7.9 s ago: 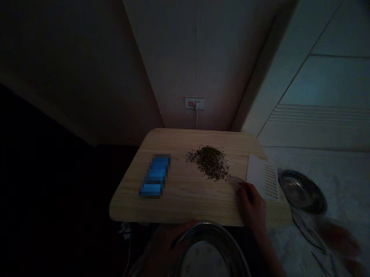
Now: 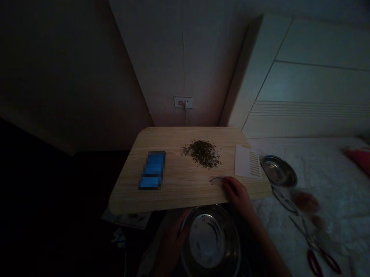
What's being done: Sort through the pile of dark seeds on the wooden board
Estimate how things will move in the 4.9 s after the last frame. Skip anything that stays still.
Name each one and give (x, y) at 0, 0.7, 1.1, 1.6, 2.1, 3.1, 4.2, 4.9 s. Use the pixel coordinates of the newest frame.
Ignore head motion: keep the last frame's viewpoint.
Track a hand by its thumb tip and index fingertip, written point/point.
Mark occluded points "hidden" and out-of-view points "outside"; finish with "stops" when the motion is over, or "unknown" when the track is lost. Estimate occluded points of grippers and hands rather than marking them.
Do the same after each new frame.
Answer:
large steel bowl: (210, 241) (214, 241) (214, 236) (214, 234) (214, 234) (212, 235) (212, 237) (211, 238)
clear plastic protractor: (217, 181) (217, 197) (217, 181) (218, 169) (217, 167) (215, 170) (212, 173) (211, 179)
right hand: (227, 184)/(223, 180) (229, 198)/(224, 197) (228, 185)/(224, 182) (225, 171)/(221, 168) (223, 171)/(219, 168) (222, 173)/(217, 170) (221, 176)/(216, 175) (221, 180)/(216, 179)

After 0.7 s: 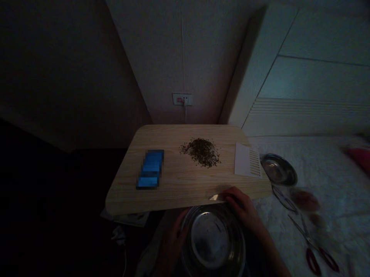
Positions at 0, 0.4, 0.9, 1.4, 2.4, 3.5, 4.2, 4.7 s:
clear plastic protractor: (217, 197) (217, 181) (217, 168) (216, 167) (215, 169) (211, 172) (211, 178) (212, 192)
right hand: (229, 198)/(223, 197) (228, 185)/(224, 181) (225, 170)/(221, 167) (223, 170)/(219, 167) (222, 172)/(217, 170) (221, 175)/(216, 174) (220, 180)/(215, 179) (222, 191)/(218, 192)

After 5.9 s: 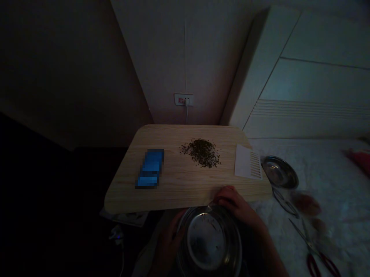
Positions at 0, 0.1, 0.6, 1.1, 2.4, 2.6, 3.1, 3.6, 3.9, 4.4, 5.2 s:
clear plastic protractor: (212, 202) (211, 201) (212, 177) (215, 173) (223, 167) (222, 168) (219, 169) (217, 170) (216, 170) (213, 173) (211, 175)
right hand: (220, 202)/(215, 200) (220, 200)/(216, 198) (219, 178)/(216, 176) (224, 175)/(220, 172) (229, 173)/(226, 169) (228, 173)/(225, 169) (226, 174)/(222, 169) (226, 174)/(221, 171) (225, 175)/(221, 171) (223, 176)/(218, 173) (220, 178)/(214, 176)

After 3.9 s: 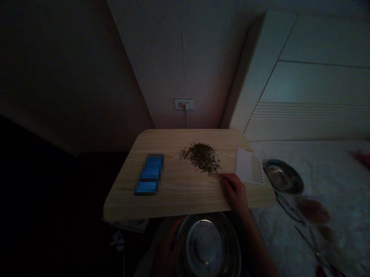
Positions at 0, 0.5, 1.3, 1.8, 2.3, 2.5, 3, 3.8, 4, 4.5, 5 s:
clear plastic protractor: (216, 175) (213, 178) (211, 181) (208, 184) (207, 188) (207, 191) (207, 204) (218, 173) (215, 173) (208, 172) (207, 174)
right hand: (226, 180)/(221, 176) (223, 182)/(218, 179) (220, 184)/(215, 182) (218, 186)/(213, 184) (217, 188)/(212, 188) (217, 192)/(212, 192) (219, 204)/(213, 204) (225, 177)/(222, 173) (222, 176)/(218, 172) (214, 175)/(210, 171) (215, 178)/(209, 176)

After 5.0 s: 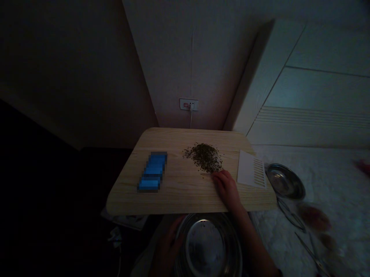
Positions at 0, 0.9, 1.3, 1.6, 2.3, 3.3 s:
clear plastic protractor: (210, 175) (205, 178) (203, 180) (204, 184) (206, 201) (230, 172)
right hand: (217, 179)/(211, 176) (214, 180)/(209, 177) (211, 180)/(208, 180) (211, 184)/(209, 184) (215, 202)/(211, 202) (235, 178)/(232, 175)

